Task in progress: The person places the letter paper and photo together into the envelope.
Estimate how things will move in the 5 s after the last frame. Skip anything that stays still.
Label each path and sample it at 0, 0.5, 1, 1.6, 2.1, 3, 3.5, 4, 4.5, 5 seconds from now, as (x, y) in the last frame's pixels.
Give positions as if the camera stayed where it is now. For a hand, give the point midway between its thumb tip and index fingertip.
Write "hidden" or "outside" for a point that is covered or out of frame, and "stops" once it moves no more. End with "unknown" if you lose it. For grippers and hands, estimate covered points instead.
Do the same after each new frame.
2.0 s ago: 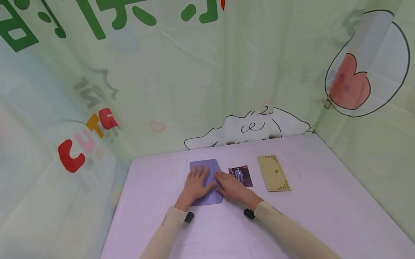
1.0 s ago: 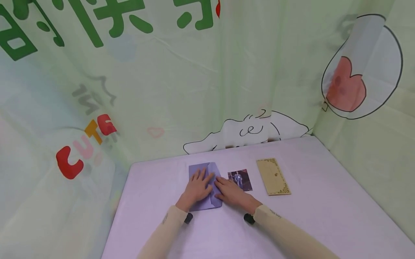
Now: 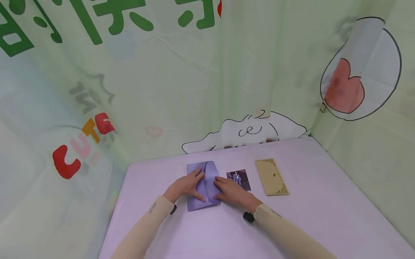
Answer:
small dark photo: (239, 180) (239, 180) (239, 180) (239, 181) (237, 175) (218, 182) (212, 185) (208, 187) (207, 189) hidden
right hand: (224, 189) (232, 184) (251, 170) (253, 172) (254, 164) (233, 170) (224, 173) (217, 176) stops

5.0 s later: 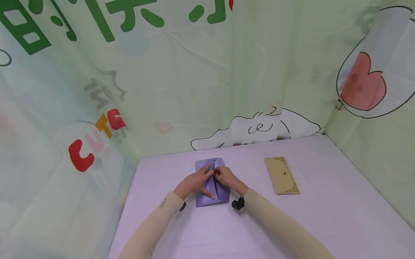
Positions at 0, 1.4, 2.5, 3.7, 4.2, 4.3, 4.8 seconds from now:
tan decorated letter paper: (282, 176) (282, 176) (281, 175) (272, 171) (261, 172) (259, 172) (252, 171)
right hand: (223, 175) (279, 169) (295, 174) (290, 165) (279, 165) (278, 165) (270, 165)

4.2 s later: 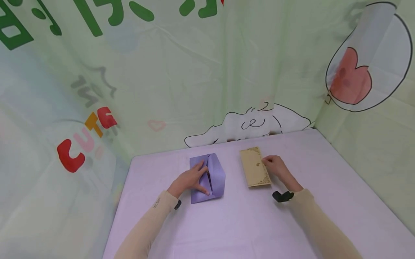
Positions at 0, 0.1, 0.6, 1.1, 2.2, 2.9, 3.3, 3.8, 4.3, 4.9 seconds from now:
tan decorated letter paper: (255, 167) (253, 167) (246, 167) (238, 170) (224, 172) (217, 174) (214, 174) (212, 178) stops
right hand: (272, 160) (271, 160) (263, 160) (255, 163) (240, 165) (231, 167) (226, 169) (220, 171) (219, 174) (224, 176)

